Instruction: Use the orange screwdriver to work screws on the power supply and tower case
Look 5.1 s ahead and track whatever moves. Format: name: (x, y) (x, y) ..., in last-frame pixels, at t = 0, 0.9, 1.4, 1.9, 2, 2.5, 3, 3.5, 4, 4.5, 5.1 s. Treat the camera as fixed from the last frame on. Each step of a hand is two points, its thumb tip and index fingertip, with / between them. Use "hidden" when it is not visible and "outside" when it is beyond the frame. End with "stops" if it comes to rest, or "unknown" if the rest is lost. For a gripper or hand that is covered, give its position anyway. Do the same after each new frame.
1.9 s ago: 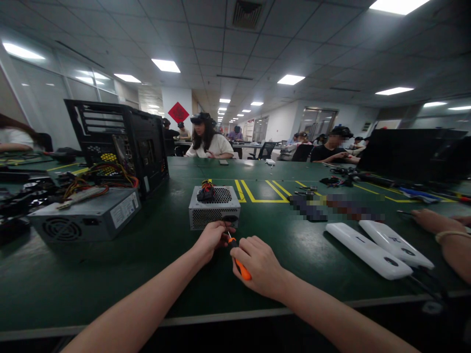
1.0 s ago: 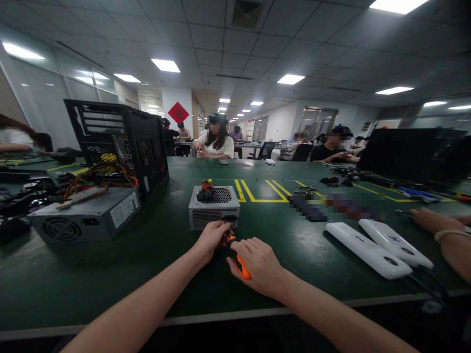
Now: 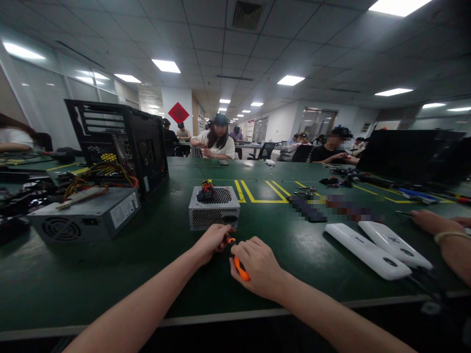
left hand: (233, 225)/(235, 231) (231, 231)/(235, 224) (230, 232)/(234, 226) (230, 231)/(234, 227) (230, 229)/(233, 226) (228, 229)/(233, 225) (229, 227)/(233, 223) (229, 227)/(232, 225) (230, 228)/(233, 224) (222, 227)/(226, 225) (223, 221)/(230, 212)

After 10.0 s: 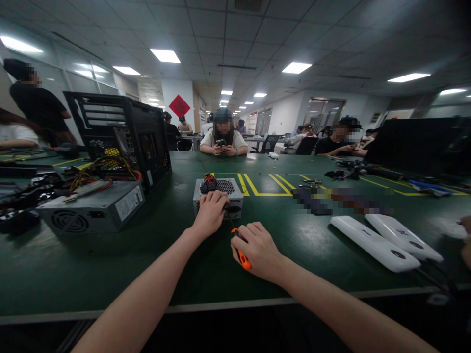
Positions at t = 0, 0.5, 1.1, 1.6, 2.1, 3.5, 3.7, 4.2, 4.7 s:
left hand: (224, 210)/(230, 205) (222, 211)/(228, 206) (221, 211)/(226, 206) (221, 211)/(226, 206) (222, 213)/(227, 206) (223, 212)/(227, 206) (223, 212)/(226, 206) (222, 212)/(227, 207) (222, 213)/(225, 217)

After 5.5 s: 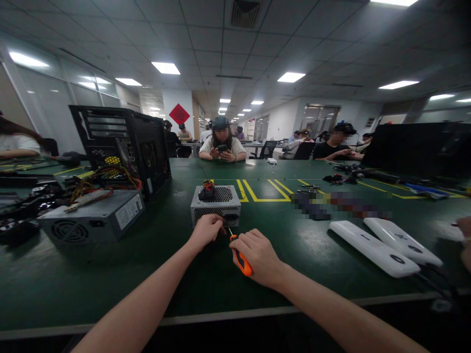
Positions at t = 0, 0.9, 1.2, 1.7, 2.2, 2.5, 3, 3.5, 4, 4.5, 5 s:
right hand: (237, 253)/(231, 249) (229, 265)/(231, 254) (234, 261)/(233, 257) (233, 262)/(232, 257) (234, 261)/(232, 255) (230, 261)/(230, 251) (228, 266)/(227, 252) (231, 259)/(231, 251) (234, 258)/(232, 252) (238, 255)/(235, 249) (237, 254)/(234, 250)

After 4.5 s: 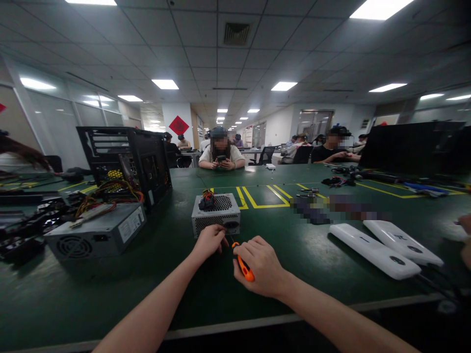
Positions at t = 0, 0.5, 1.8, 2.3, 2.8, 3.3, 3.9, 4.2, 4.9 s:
orange and black screwdriver: (240, 259) (238, 258) (238, 259) (237, 258) (225, 261) (235, 259) stops
left hand: (225, 232)/(228, 232) (226, 234)/(231, 233) (230, 227)/(229, 213) (230, 228)/(229, 213) (230, 228)/(229, 214) (230, 228)/(229, 214) (226, 228)/(229, 212) (216, 227)/(220, 217) (225, 236)/(232, 234)
right hand: (237, 262)/(235, 257) (236, 262)/(234, 258) (236, 262)/(234, 258) (236, 263)/(235, 259) (223, 271)/(221, 263) (231, 267)/(234, 258) (234, 268)/(236, 267) (233, 263)/(235, 262) (233, 267)/(231, 263)

